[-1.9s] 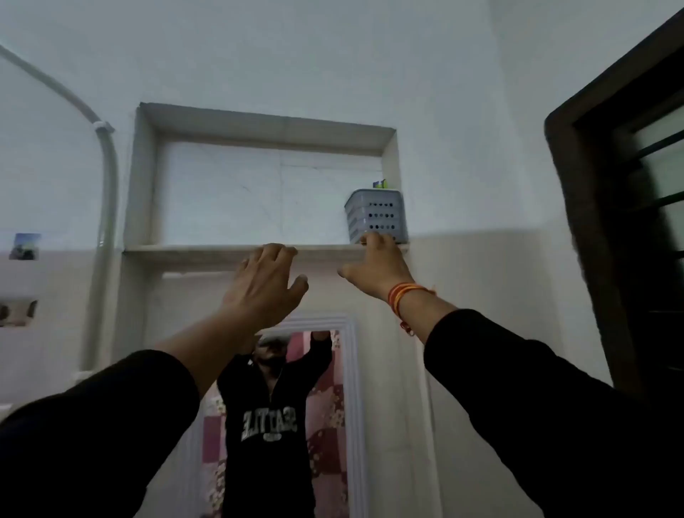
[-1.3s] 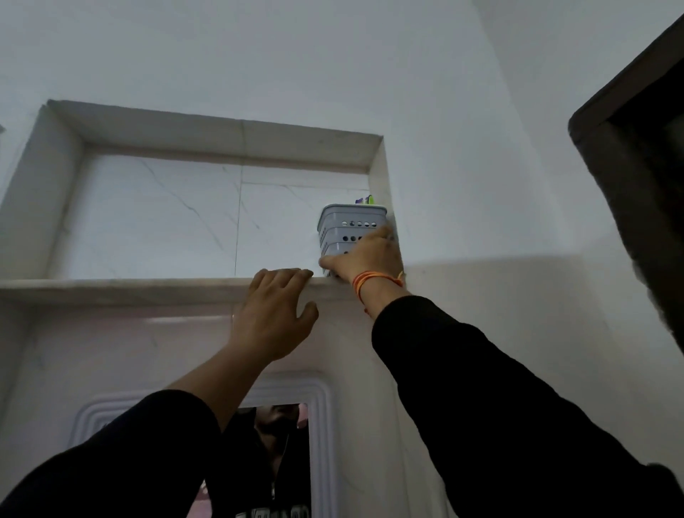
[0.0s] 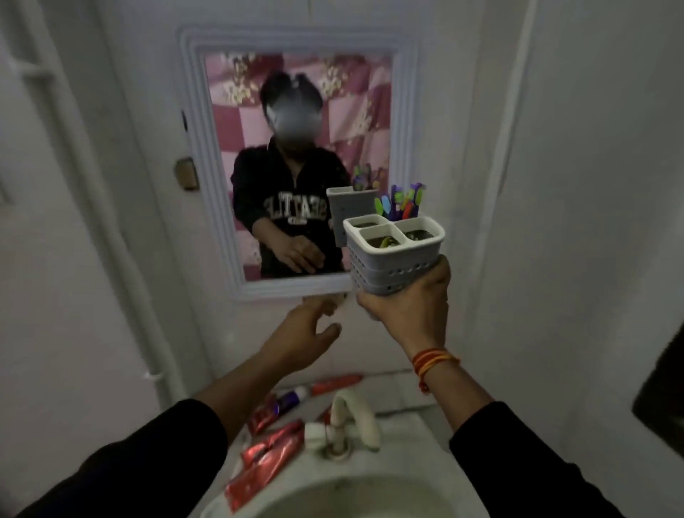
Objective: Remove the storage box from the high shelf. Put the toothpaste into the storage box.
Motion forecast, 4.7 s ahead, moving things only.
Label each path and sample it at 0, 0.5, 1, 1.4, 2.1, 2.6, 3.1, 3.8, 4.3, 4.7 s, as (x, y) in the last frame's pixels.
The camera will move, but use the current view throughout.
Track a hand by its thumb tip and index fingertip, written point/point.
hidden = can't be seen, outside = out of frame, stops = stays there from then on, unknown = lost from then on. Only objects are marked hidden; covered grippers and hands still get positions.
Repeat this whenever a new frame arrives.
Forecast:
gray storage box with toothbrushes: (393, 252) (400, 382) (388, 413) (388, 413) (394, 415) (389, 409) (390, 400) (396, 416) (389, 413) (389, 414)
red toothpaste tube: (324, 415) (324, 415) (339, 410) (354, 397) (398, 425) (408, 439) (407, 433) hidden hidden hidden
red toothpaste tube: (336, 383) (336, 383) (336, 383) (336, 383) (336, 383) (352, 374) (364, 369) (407, 401) (411, 417) (410, 417)
large shiny red toothpaste tube: (262, 472) (262, 472) (262, 472) (262, 472) (262, 472) (262, 472) (262, 472) (262, 472) (262, 472) (295, 442)
left hand: (338, 324)/(333, 308) (350, 383)/(343, 385) (350, 387)/(345, 388) (360, 385)/(354, 374) (404, 390)/(403, 390) (335, 388)/(335, 381) (373, 376)/(355, 367) (405, 388)/(394, 392) (303, 411)/(301, 402) (291, 449)/(288, 440)
right hand: (357, 291)/(425, 259) (371, 421)/(419, 391) (364, 466)/(407, 414) (368, 461)/(409, 412) (376, 454)/(408, 397) (382, 452)/(400, 402) (378, 433)/(398, 393) (378, 459)/(397, 404) (384, 467)/(398, 404) (381, 464)/(399, 406)

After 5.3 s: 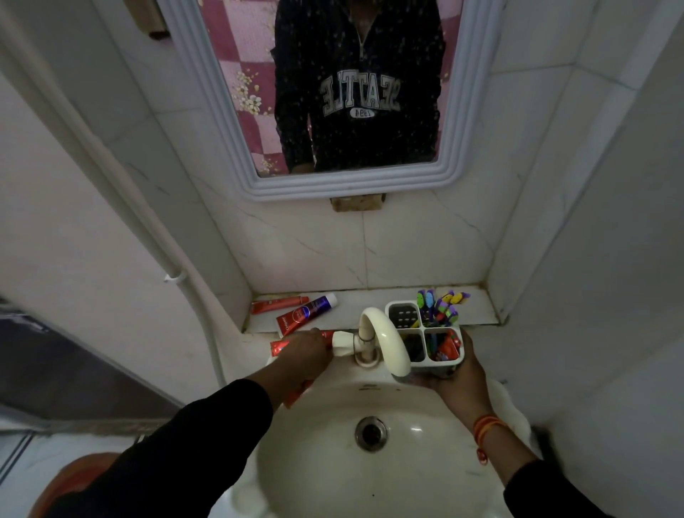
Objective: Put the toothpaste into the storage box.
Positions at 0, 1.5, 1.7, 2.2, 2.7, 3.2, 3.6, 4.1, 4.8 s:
red toothpaste tube: (450, 346) (467, 350) (465, 348) (459, 344) (471, 344) (478, 353) (482, 357) (467, 349) (462, 344)
large shiny red toothpaste tube: (298, 390) (429, 350) (427, 349) (424, 346) (433, 346) hidden hidden hidden hidden
shiny red toothpaste tube: (283, 346) (283, 346) (328, 341) (327, 338) (338, 299) (422, 336) (424, 349) (422, 347) (420, 345)
red and purple toothpaste tube: (306, 313) (306, 313) (306, 313) (306, 313) hidden hidden hidden (329, 302) (351, 300)
left hand: (329, 345)/(320, 344) (343, 298)/(336, 299) (321, 348)/(319, 338) (321, 349)/(316, 336) (357, 290)/(344, 288) (416, 326)/(409, 307) (430, 314)/(413, 315) (327, 317)/(320, 307) (353, 305)/(342, 288)
right hand: (411, 384)/(437, 332) (414, 386)/(446, 324) (423, 382)/(446, 332) (439, 377)/(447, 353) (451, 373)/(456, 356) (448, 375)/(455, 356) (442, 376)/(466, 339) (439, 370)/(456, 334) (438, 370)/(453, 334)

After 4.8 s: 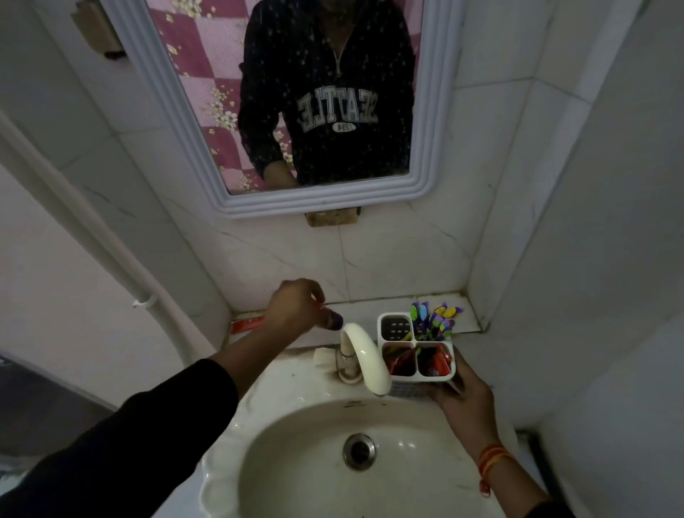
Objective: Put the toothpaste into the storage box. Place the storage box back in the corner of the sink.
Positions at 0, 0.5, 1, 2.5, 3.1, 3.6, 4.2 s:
gray storage box with toothbrushes: (417, 355) (418, 357) (418, 354) (417, 353) (425, 338) (454, 298) (456, 301)
red toothpaste tube: (440, 362) (443, 363) (444, 363) (443, 361) (451, 345) (476, 296) (482, 292)
shiny red toothpaste tube: (402, 360) (404, 362) (404, 361) (402, 360) (412, 345) (446, 295) (455, 294)
red and purple toothpaste tube: (329, 318) (403, 313) (403, 327) (399, 328) (403, 312) (434, 271) (439, 272)
slim red toothpaste tube: (247, 324) hidden hidden (413, 310) (420, 307) (453, 266) (464, 273)
left hand: (334, 321)/(323, 303) (399, 308)/(401, 293) (318, 303)/(309, 301) (415, 296)/(394, 308) (385, 310)/(390, 313) (418, 277)/(425, 277) (416, 274)/(413, 278)
right hand: (423, 384)/(436, 346) (424, 388)/(437, 348) (423, 385)/(439, 348) (425, 384)/(436, 346) (438, 369)/(451, 331) (460, 324)/(470, 292) (471, 317)/(475, 302)

